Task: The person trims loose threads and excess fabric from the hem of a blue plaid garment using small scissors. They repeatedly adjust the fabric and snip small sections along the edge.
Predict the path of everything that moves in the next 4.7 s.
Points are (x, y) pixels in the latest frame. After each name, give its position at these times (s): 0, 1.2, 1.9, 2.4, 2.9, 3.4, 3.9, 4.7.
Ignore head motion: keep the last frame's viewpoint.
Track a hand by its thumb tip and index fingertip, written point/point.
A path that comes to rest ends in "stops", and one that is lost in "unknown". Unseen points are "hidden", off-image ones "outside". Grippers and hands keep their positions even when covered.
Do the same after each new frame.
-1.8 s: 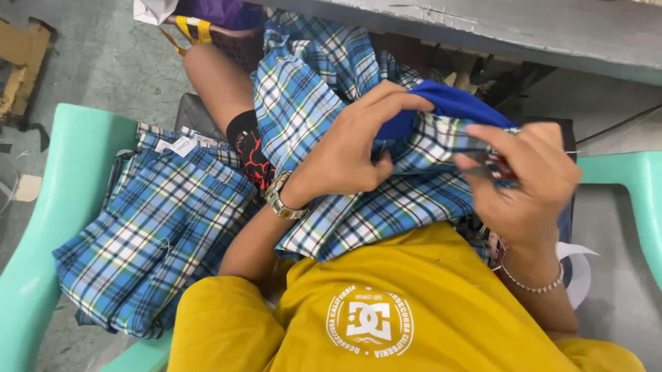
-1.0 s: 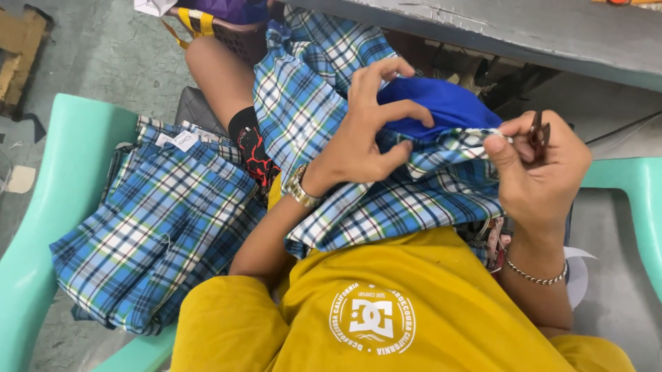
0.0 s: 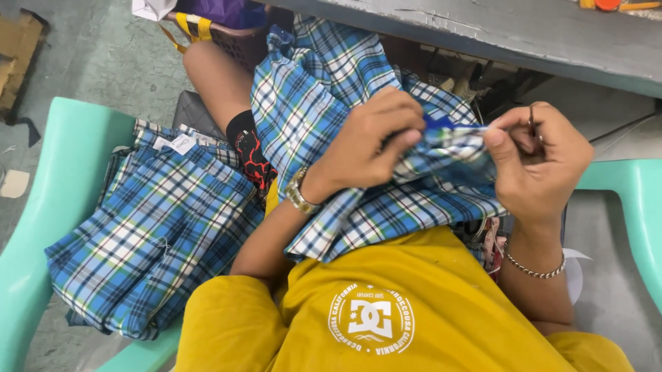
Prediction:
small red-handled thread snips: (535, 129) (523, 178) (517, 184) (504, 168) (508, 161) (471, 157) (471, 157) (463, 153)
left hand: (416, 132)/(423, 136) (432, 132)/(430, 104) (446, 143)/(443, 131) (442, 142)/(438, 145) (450, 161)/(452, 148) (449, 166)/(455, 153) (446, 163)/(451, 154) (443, 160)/(450, 151)
right hand: (488, 126)/(494, 130) (467, 166)/(493, 170) (483, 165)/(509, 167) (493, 166)/(500, 168) (494, 177)/(502, 160) (453, 166)/(472, 155) (455, 162)/(467, 151) (450, 158)/(463, 148)

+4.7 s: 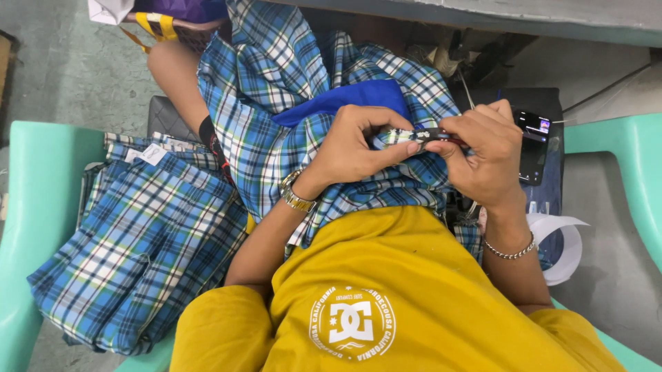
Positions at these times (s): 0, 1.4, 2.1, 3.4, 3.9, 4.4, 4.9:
blue plaid garment with blue lining: (325, 122) (321, 124) (320, 124) (308, 142) (306, 140) (304, 131) (303, 127)
left hand: (414, 146)/(420, 136) (412, 148)/(422, 133) (411, 152)/(419, 137) (369, 126)/(367, 116) (353, 149)/(353, 138) (358, 108)/(354, 120) (396, 138)/(405, 139)
right hand: (422, 143)/(438, 130) (415, 148)/(433, 132) (413, 151)/(431, 134) (420, 144)/(442, 146) (416, 144)/(440, 145) (427, 138)/(453, 141) (424, 148)/(448, 136)

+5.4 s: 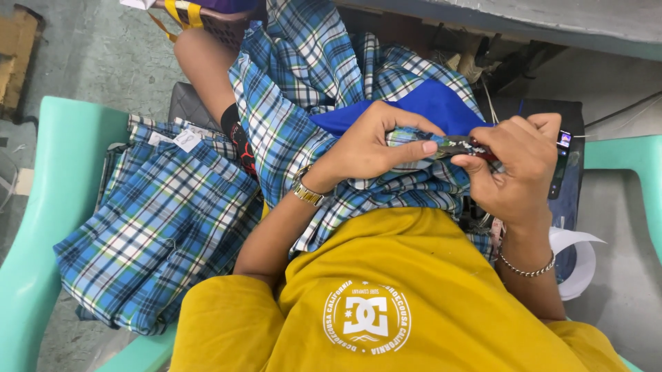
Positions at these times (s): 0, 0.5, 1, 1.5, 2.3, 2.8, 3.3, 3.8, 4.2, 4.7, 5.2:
small red-handled thread snips: (463, 147) (461, 145) (461, 147) (466, 146) (463, 146) (458, 151) (458, 151) (456, 150) (457, 152) (443, 154) (451, 153)
left hand: (439, 147)/(447, 142) (433, 147)/(442, 142) (434, 155)/(438, 148) (435, 158)/(434, 151) (430, 150)/(431, 151) (431, 156)/(434, 153) (431, 157)/(435, 152) (430, 154)/(431, 155) (426, 155)/(430, 153) (426, 159)/(430, 163) (416, 150)/(421, 151)
right hand: (452, 157)/(472, 147) (450, 155)/(469, 144) (448, 154)/(468, 147) (450, 146)/(469, 147) (447, 153)/(468, 144) (440, 154)/(460, 141) (443, 152)/(464, 141) (444, 152)/(463, 147) (443, 158)/(467, 146) (435, 158)/(457, 151) (435, 160)/(459, 147)

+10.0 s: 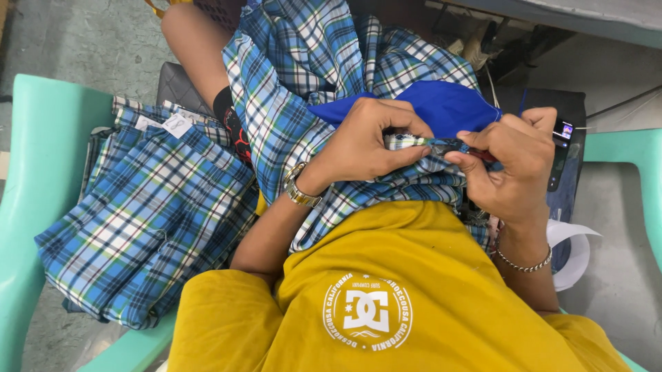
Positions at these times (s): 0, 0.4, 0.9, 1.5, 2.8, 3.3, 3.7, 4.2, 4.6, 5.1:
right hand: (445, 150)/(468, 149) (439, 152)/(464, 145) (441, 156)/(470, 141) (436, 153)/(461, 148) (436, 154)/(457, 146) (436, 157)/(459, 147) (438, 153)/(462, 150) (434, 154)/(457, 146) stops

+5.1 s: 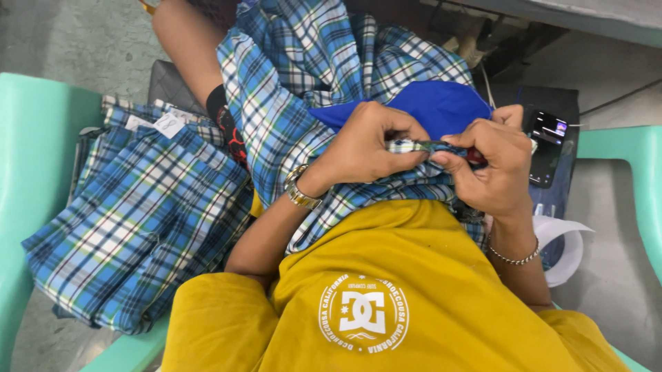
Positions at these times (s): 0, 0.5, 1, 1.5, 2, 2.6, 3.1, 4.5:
blue plaid garment with blue lining: (337, 119) (355, 118) (371, 114) (354, 114) (364, 113) (357, 111) stops
small red-handled thread snips: (461, 153) (549, 76) (541, 83) (464, 136) (547, 158) (495, 139) (484, 133) (468, 138)
left hand: (425, 155)/(428, 151) (432, 145)/(428, 136) (413, 134)/(406, 143) (437, 162)/(415, 139) (436, 116)/(435, 135) (444, 143)/(439, 138) (441, 133)/(443, 129) (437, 140)/(445, 134)
right hand: (430, 151)/(451, 146) (515, 74)/(532, 80) (531, 57)/(525, 68) (429, 144)/(448, 133) (485, 148)/(520, 156) (461, 131)/(474, 121) (462, 145)/(480, 123) (449, 141)/(461, 132)

